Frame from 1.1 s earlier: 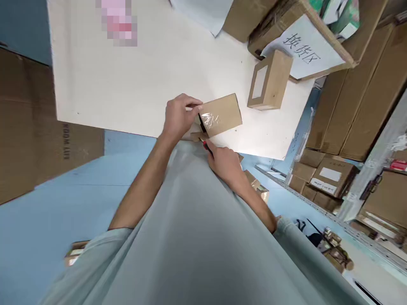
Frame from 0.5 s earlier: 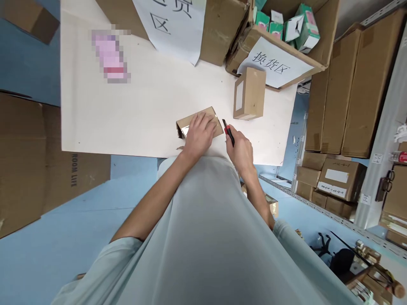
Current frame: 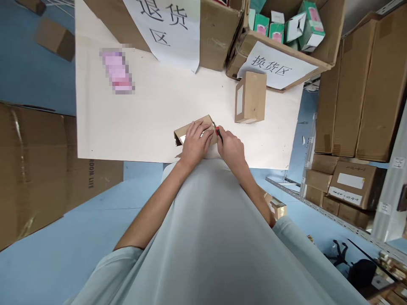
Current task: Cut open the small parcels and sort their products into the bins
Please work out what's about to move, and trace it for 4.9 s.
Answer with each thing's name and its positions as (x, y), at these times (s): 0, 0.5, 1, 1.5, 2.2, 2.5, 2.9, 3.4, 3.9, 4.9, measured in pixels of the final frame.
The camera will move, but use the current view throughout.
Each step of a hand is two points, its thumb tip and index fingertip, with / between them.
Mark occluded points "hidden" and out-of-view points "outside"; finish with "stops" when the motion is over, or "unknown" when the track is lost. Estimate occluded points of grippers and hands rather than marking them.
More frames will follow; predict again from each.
small brown cardboard parcel: (194, 132) (193, 132) (196, 133) (197, 134) (195, 133) (195, 133) (198, 134) (203, 135) (206, 130) (195, 135)
red and black utility knife: (219, 133) (217, 132) (217, 132) (222, 142) (218, 133) (218, 134) (240, 138) (240, 143) (241, 146) (244, 153)
left hand: (212, 135)/(215, 133) (210, 136)/(213, 133) (210, 137)/(213, 134) (210, 138)/(213, 135) (211, 137)/(214, 134) (211, 137)/(215, 134) (211, 137)/(214, 134) (197, 134)/(198, 127) (166, 145)/(171, 150) (169, 143)/(168, 143)
right hand: (221, 136)/(218, 127) (219, 140)/(218, 129) (220, 139)/(217, 130) (227, 149)/(223, 140) (221, 139)/(220, 127) (222, 140)/(221, 127) (239, 142)/(241, 132) (238, 141)/(243, 135) (218, 124)/(221, 119) (214, 139)/(217, 131)

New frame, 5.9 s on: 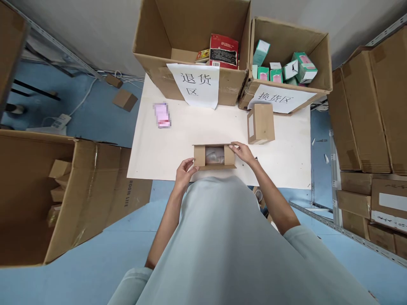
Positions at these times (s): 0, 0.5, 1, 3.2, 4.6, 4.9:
small brown cardboard parcel: (214, 157) (216, 153) (220, 158) (222, 157) (237, 161) (237, 161)
white translucent wrapping: (215, 155) (215, 155) (215, 155) (222, 156) (248, 131) (246, 120)
small peach-pink booklet: hidden hidden hidden hidden (258, 121) (245, 113)
left hand: (198, 166)/(193, 159) (217, 158)/(212, 167) (204, 162)/(205, 159) (217, 162)/(215, 163) (225, 142)/(225, 134) (239, 139)/(244, 132)
right hand: (229, 145)/(231, 146) (219, 158)/(218, 162) (227, 169)/(224, 166) (230, 167)/(228, 159) (252, 137)/(254, 132) (251, 137)/(244, 130)

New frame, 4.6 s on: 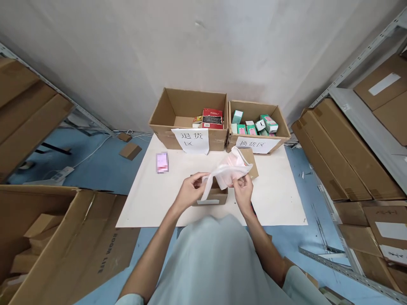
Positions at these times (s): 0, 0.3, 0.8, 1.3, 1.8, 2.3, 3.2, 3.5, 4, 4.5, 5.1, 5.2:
white translucent wrapping: (228, 171) (224, 164) (221, 175) (209, 180) (205, 178) (199, 175) (208, 188) stops
small peach-pink booklet: (235, 164) (224, 159) (215, 175) (203, 178) (214, 177) (232, 172) (210, 189) (213, 181) (216, 175) (217, 171) (212, 176) (213, 175)
left hand: (211, 181)/(212, 175) (222, 178)/(226, 172) (214, 175)/(210, 169) (194, 173)/(193, 170) (204, 177)/(197, 180) (198, 175)/(190, 167) (199, 189)/(198, 175) (197, 184)/(193, 175) (206, 183)/(205, 182) (216, 188)/(212, 178) (198, 182)/(196, 172) (195, 182)/(194, 171)
right hand: (232, 175)/(235, 171) (230, 176)/(226, 171) (228, 176)/(228, 177) (236, 172)/(230, 174) (217, 179)/(215, 179) (235, 176)/(238, 177) (216, 190)/(214, 191) (215, 183)/(216, 184) (221, 179)/(223, 174) (218, 181)/(213, 180) stops

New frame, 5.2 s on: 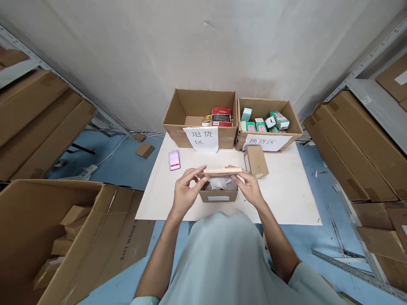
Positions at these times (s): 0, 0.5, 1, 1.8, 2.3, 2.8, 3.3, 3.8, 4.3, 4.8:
small brown cardboard parcel: (218, 189) (218, 189) (218, 189) (218, 189) (218, 189) (215, 189) (245, 234) outside hidden hidden
white translucent wrapping: (221, 183) (221, 183) (221, 183) (221, 183) (221, 183) (220, 188) (246, 234) outside hidden hidden
small peach-pink booklet: (222, 172) (225, 179) (224, 175) (218, 200) (220, 114) stops
left hand: (207, 177)/(206, 167) (206, 178)/(203, 176) (209, 178)/(211, 173) (216, 195)/(211, 188) (199, 146)/(194, 135) (197, 191)/(199, 194) (229, 218)/(227, 216) outside outside (289, 275)/(283, 262)
right hand: (231, 176)/(224, 172) (237, 176)/(229, 172) (242, 174)/(237, 172) (229, 193)/(225, 190) (235, 152)/(237, 146) (236, 196)/(233, 197) (253, 279)/(252, 262) outside outside (311, 299)/(297, 282)

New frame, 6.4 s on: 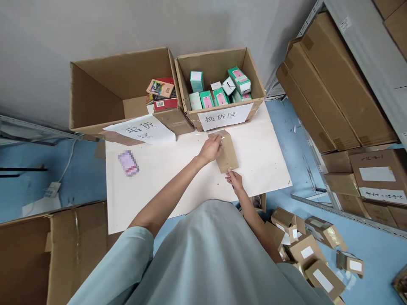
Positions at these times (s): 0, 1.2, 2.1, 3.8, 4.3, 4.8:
taped brown parcel with white label: (225, 152) (196, 185) (194, 186) (194, 184) (182, 187) (172, 188)
left hand: (221, 147)/(223, 135) (179, 208)/(177, 197) (171, 203)/(174, 197) (175, 212)/(177, 196) (157, 204)/(159, 195) (145, 199)/(148, 198)
right hand: (228, 167)/(227, 173) (203, 195)/(207, 184) (199, 196)/(201, 194) (203, 190)/(209, 182) (183, 201)/(188, 190) (164, 208)/(165, 195)

